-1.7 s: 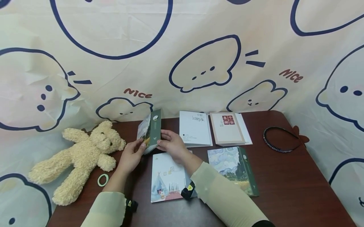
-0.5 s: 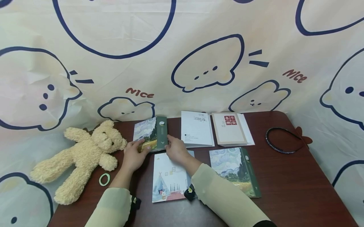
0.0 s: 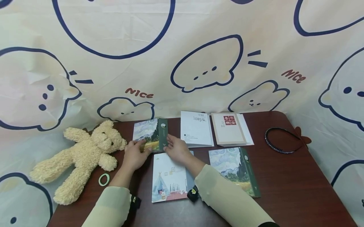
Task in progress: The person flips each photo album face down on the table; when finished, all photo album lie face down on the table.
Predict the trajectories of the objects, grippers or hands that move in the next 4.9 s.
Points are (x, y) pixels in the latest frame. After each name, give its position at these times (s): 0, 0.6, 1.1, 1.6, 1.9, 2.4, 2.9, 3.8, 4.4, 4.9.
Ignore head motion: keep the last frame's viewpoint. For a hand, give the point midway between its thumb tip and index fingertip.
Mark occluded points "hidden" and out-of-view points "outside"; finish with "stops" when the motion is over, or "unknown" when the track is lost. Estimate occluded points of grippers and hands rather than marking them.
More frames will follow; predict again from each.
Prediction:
white photo album with black text: (196, 129) (196, 129) (196, 129) (196, 129) (196, 129) (196, 129) (193, 129) (185, 129) (181, 128) (176, 127)
left hand: (144, 144) (154, 140) (164, 138) (171, 137) (174, 137) (178, 137) (178, 137) (170, 137) (166, 134) (164, 132)
right hand: (162, 140) (166, 138) (175, 135) (186, 133) (191, 133) (196, 133) (194, 134) (187, 133) (183, 133) (179, 134)

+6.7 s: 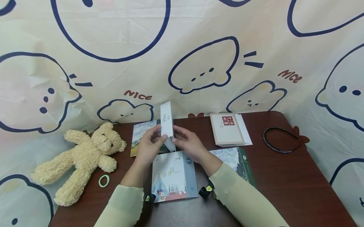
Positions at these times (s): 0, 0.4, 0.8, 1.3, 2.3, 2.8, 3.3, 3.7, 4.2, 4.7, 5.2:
white photo album with black text: (167, 126) (171, 126) (177, 126) (181, 127) (186, 129) (185, 130) stops
left hand: (160, 130) (164, 131) (169, 134) (175, 139) (180, 142) (178, 141) (176, 140) (176, 140) (177, 141) (181, 140) (190, 139)
right hand: (169, 133) (172, 131) (178, 130) (185, 130) (196, 134) (196, 136) (195, 136) (196, 137) (197, 138) (198, 138) (205, 139)

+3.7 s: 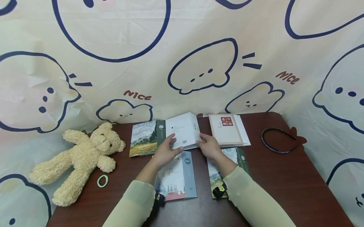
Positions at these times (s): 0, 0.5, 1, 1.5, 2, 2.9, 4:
left hand: (175, 140) (176, 141) (180, 140) (189, 140) (199, 140) (209, 141) (213, 138)
right hand: (195, 137) (196, 138) (197, 139) (204, 140) (217, 136) (237, 135) (237, 134)

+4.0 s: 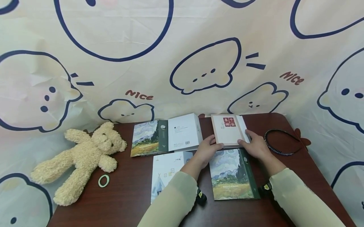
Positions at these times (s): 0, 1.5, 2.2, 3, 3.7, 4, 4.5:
beige photo album with red characters: (229, 131) (224, 128) (220, 127) (216, 125) (213, 124) (214, 123) (217, 123)
left hand: (215, 139) (211, 137) (210, 133) (210, 129) (212, 128) stops
right hand: (239, 135) (231, 135) (226, 135) (218, 135) (214, 132) (214, 129) (217, 125)

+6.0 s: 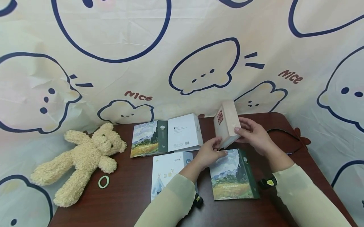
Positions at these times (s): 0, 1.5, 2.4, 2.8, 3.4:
beige photo album with red characters: (227, 124) (224, 130) stops
left hand: (221, 145) (217, 146) (215, 144) (211, 143) (187, 150)
right hand: (232, 123) (238, 133) (238, 136) (237, 137) (220, 151)

